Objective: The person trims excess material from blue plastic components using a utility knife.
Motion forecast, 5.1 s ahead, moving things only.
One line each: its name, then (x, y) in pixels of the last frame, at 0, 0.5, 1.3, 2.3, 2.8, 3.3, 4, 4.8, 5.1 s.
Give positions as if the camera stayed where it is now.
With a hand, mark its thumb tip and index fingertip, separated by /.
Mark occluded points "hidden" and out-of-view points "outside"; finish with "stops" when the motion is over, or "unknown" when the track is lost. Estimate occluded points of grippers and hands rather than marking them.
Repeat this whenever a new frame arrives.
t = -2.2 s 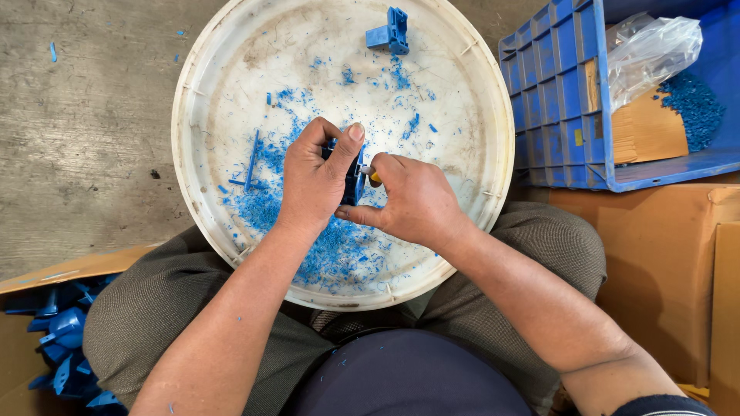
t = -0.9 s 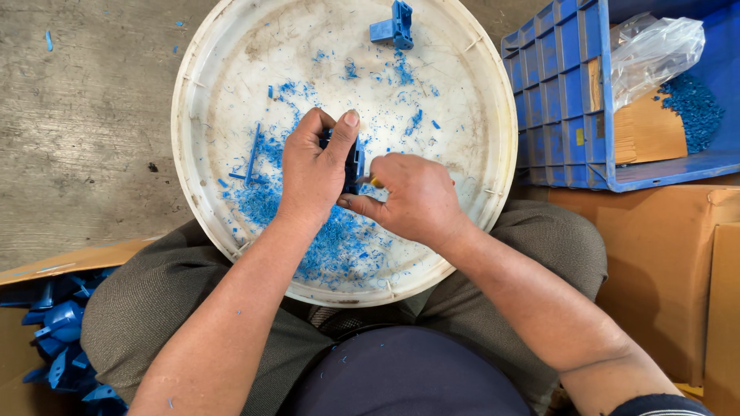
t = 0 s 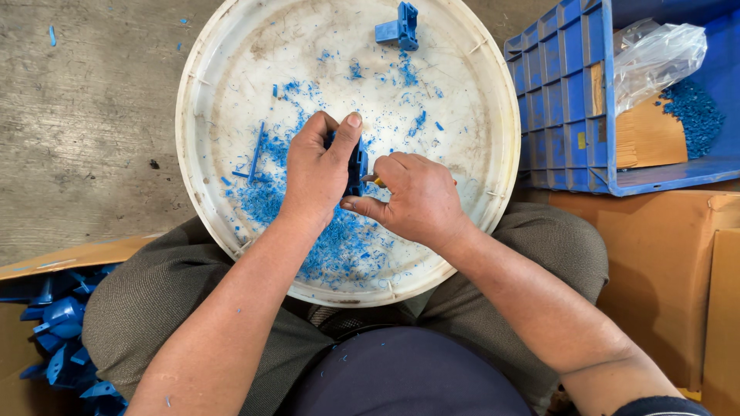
yellow utility knife: (382, 181) (381, 188) (388, 170) (383, 196) (389, 175) (390, 177) (391, 151) (380, 174) (379, 195)
left hand: (356, 118)/(343, 147) (350, 115)/(342, 146) (352, 119)/(339, 141) (363, 130)/(345, 143) (348, 125)/(334, 135) (352, 128)/(340, 133) (350, 127)/(346, 144) (349, 124)/(343, 140) (336, 115)/(334, 134)
right hand: (343, 210)/(381, 185) (344, 209)/(388, 195) (353, 198)/(382, 168) (348, 207)/(389, 205) (354, 186)/(389, 188) (358, 180)/(390, 191) (396, 144)/(399, 151) (378, 170)/(386, 173) (364, 208)/(376, 191)

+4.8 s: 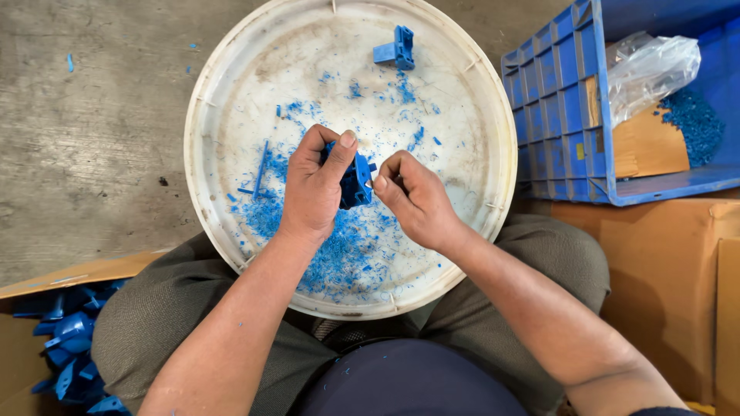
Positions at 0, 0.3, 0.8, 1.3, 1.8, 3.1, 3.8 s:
blue plastic component: (351, 178) (346, 171) (360, 174) (357, 179) (356, 184) (355, 192) (353, 185)
yellow utility knife: (379, 185) (378, 206) (400, 174) (397, 172) (394, 177) (395, 183) (393, 192)
left hand: (348, 138)/(343, 154) (336, 129)/(335, 148) (357, 147)/(350, 148) (362, 149)/(350, 150) (362, 150)/(347, 155) (357, 135)/(339, 174) (346, 130)/(335, 169)
right hand: (378, 181)/(385, 184) (364, 219)/(376, 201) (365, 202)/(386, 172) (378, 180)/(381, 178) (377, 185)/(382, 179) (359, 210)/(398, 188) (357, 208)/(398, 200)

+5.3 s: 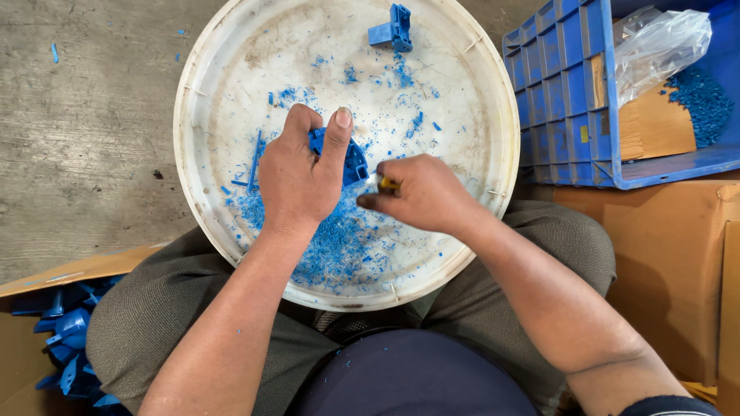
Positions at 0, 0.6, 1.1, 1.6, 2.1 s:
blue plastic component: (346, 158) (362, 160) (332, 140) (327, 152) (334, 160)
yellow utility knife: (385, 184) (390, 157) (389, 149) (354, 176) (342, 196)
left hand: (346, 114)/(323, 141) (365, 141)/(341, 127) (312, 113)/(315, 133) (316, 121)/(310, 132) (322, 128)/(316, 138)
right hand: (359, 207)/(394, 197) (369, 168)/(382, 172) (377, 168)/(371, 140) (361, 190)/(361, 187) (350, 201)/(349, 214)

